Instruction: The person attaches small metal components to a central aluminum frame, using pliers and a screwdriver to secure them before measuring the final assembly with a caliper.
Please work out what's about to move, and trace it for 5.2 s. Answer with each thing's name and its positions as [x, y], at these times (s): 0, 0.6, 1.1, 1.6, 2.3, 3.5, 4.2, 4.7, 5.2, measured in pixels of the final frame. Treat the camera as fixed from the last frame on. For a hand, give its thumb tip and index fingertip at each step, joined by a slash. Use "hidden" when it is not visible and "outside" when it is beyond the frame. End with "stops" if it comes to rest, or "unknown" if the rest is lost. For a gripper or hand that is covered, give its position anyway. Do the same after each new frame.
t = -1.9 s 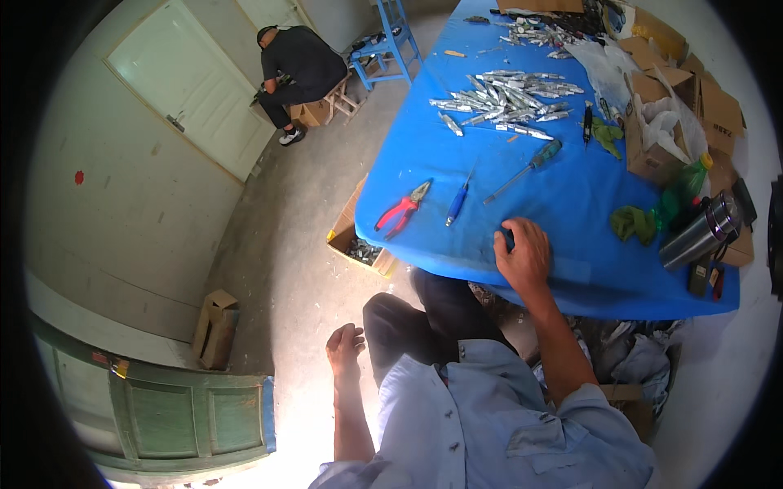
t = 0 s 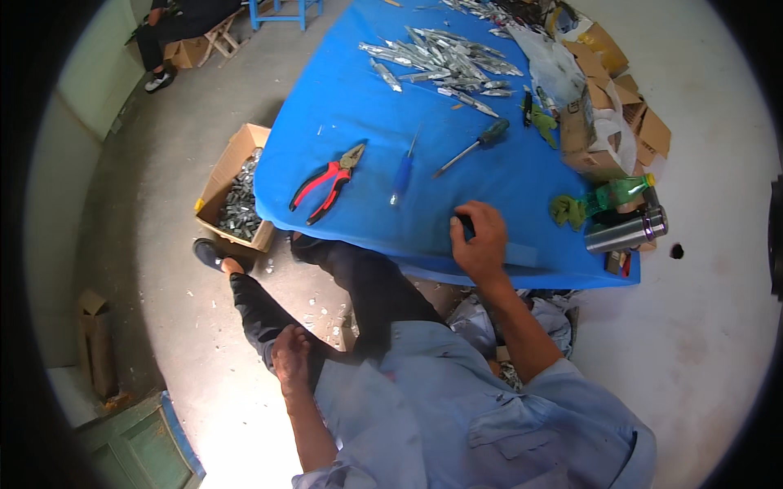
small dark object: [466, 225] [477, 224] [509, 198] [510, 208] [510, 221] [498, 213] hidden hidden hidden
right hand: [459, 221]/[463, 211] [465, 218]/[470, 210] [492, 190]/[491, 187] [476, 179]/[482, 180] [496, 222]/[501, 219] [484, 210]/[485, 206] [524, 213]/[527, 215] [568, 358]/[573, 360] [551, 278]/[552, 286]

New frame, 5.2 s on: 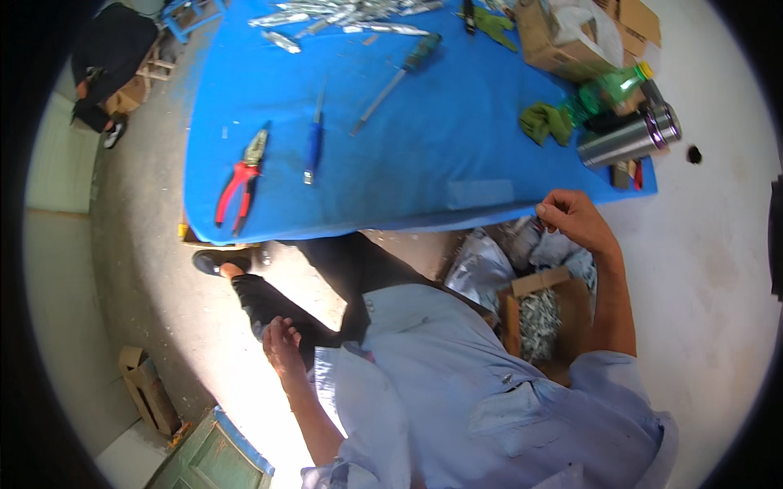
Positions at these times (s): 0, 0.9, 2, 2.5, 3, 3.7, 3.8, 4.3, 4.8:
blue-handled screwdriver: [316, 131] [313, 134] [236, 126] [238, 124] [234, 123] [235, 113] stops
green-handled screwdriver: [399, 76] [414, 85] [445, 82] stops
slim silver metal frame: [281, 42] [281, 42] [281, 42] [285, 47] [309, 89] [307, 140] [310, 144] [320, 152] [322, 161]
left hand: [272, 320]/[279, 318] [312, 163]/[294, 147] [233, 140]/[221, 141] [235, 140]/[224, 140] [228, 133]/[215, 139] [267, 160]/[267, 159] [271, 164]/[271, 165] [285, 184]/[281, 176] [297, 196]/[284, 182]
right hand: [538, 209]/[543, 218] [402, 108]/[396, 103] [340, 66]/[341, 65] [294, 60]/[303, 54] [336, 91]/[336, 114] [329, 130]/[323, 145] [329, 142]/[320, 148] [337, 160]/[323, 152] [338, 170]/[321, 153]

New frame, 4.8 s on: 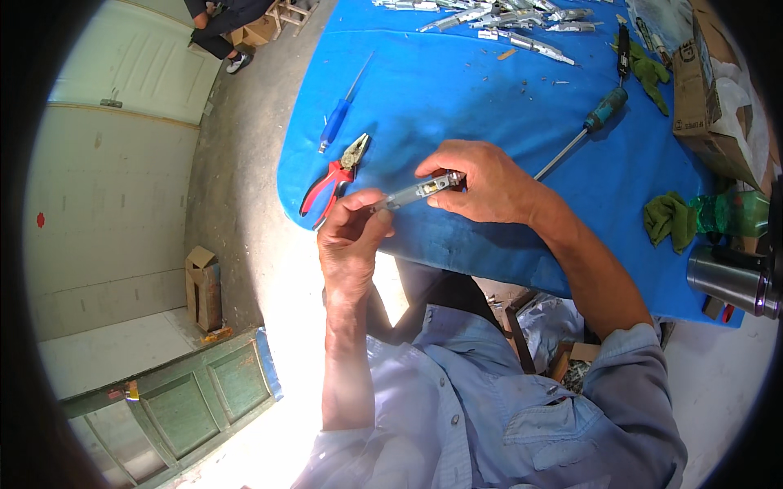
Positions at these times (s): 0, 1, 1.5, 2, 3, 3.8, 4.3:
left hand: [386, 213]/[377, 195] [392, 211]/[390, 200] [395, 212]/[396, 208] stops

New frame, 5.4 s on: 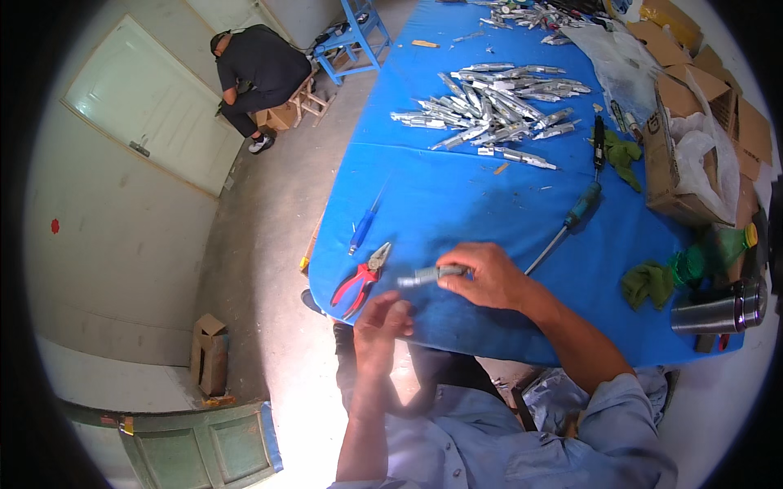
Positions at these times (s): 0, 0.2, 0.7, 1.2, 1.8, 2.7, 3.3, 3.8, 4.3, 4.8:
slim silver metal frame: [434, 274] [477, 206] [488, 212] [483, 207] [473, 221] [443, 259] [445, 265] stops
right hand: [445, 282]/[443, 268] [481, 217]/[487, 203] [493, 223]/[495, 211] [489, 218]/[493, 208] [480, 232]/[485, 223] [452, 269]/[454, 258] [452, 274]/[458, 267] stops

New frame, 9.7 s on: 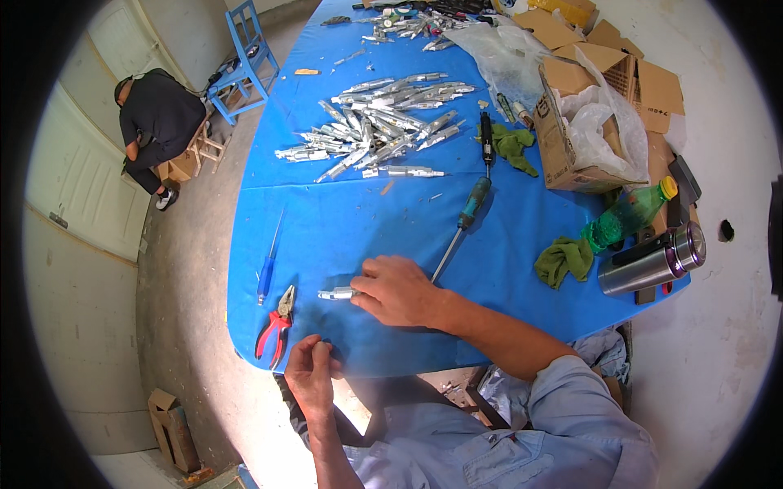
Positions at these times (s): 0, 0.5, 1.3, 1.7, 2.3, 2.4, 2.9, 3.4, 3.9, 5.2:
slim silver metal frame: [348, 293] [348, 293] [348, 293] [348, 293] [349, 294] [349, 294] [345, 291] [355, 271] [372, 246] [391, 222]
left hand: [320, 343]/[319, 337] [321, 344]/[319, 338] [320, 344]/[319, 337] [320, 344]/[318, 338] [288, 384]/[285, 377] [271, 403]/[269, 398] [327, 441]/[325, 440] [359, 466]/[360, 470] [266, 460]/[253, 457] [285, 441]/[278, 445]

